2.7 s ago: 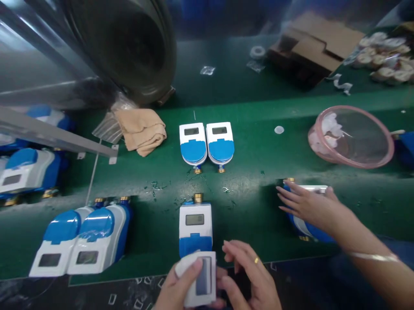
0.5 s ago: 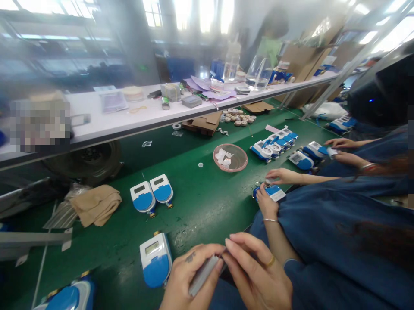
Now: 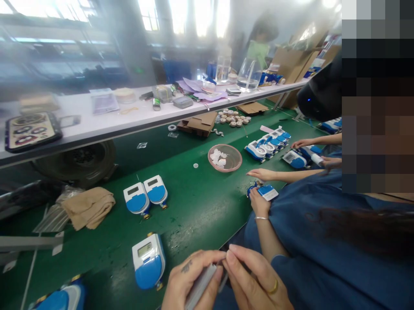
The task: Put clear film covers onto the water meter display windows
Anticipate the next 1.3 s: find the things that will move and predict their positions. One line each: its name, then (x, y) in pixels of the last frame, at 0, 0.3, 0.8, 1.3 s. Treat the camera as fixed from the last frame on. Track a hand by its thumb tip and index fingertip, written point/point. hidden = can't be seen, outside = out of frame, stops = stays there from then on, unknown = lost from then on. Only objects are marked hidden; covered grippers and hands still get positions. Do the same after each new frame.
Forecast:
stack of clear film covers: (201, 286) (202, 290) (180, 268) (141, 275)
clear film cover with white border: hidden hidden (202, 249) (179, 262)
left hand: (218, 271)/(229, 259) (219, 275)/(231, 261) (197, 259)/(197, 259) (164, 272)/(159, 269)
right hand: (234, 210)/(236, 195) (231, 264)/(225, 254) (208, 262)/(202, 260) (178, 280)/(172, 287)

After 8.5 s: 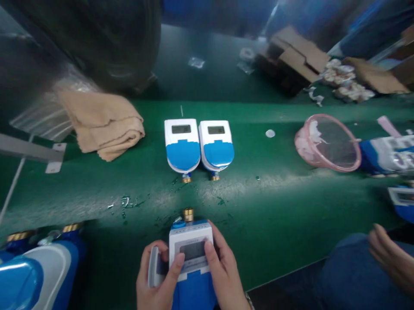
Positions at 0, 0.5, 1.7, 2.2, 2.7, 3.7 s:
blue and white water meter: (193, 267) (320, 226) hidden hidden outside outside
blue and white water meter: (39, 276) hidden hidden outside outside (208, 274)
blue and white water meter: hidden hidden hidden outside (160, 255) (239, 247)
stack of clear film covers: (157, 267) (290, 208) outside outside outside (167, 266)
clear film cover with white border: (192, 252) (315, 207) hidden hidden hidden hidden
left hand: (181, 249)/(167, 255) (313, 203)/(288, 205) outside unknown
right hand: (205, 245)/(206, 225) (330, 230)/(326, 215) outside unknown

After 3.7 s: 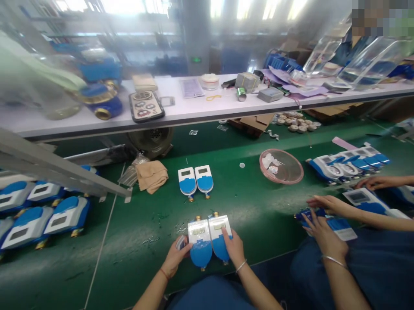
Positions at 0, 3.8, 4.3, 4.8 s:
blue and white water meter: (200, 242) (244, 296) stops
blue and white water meter: (221, 237) (264, 272) stops
stack of clear film covers: (181, 243) (333, 242) (264, 283) (272, 306)
left hand: (190, 240)/(191, 238) (350, 254)/(335, 246) (285, 294)/(280, 278) outside/(290, 297)

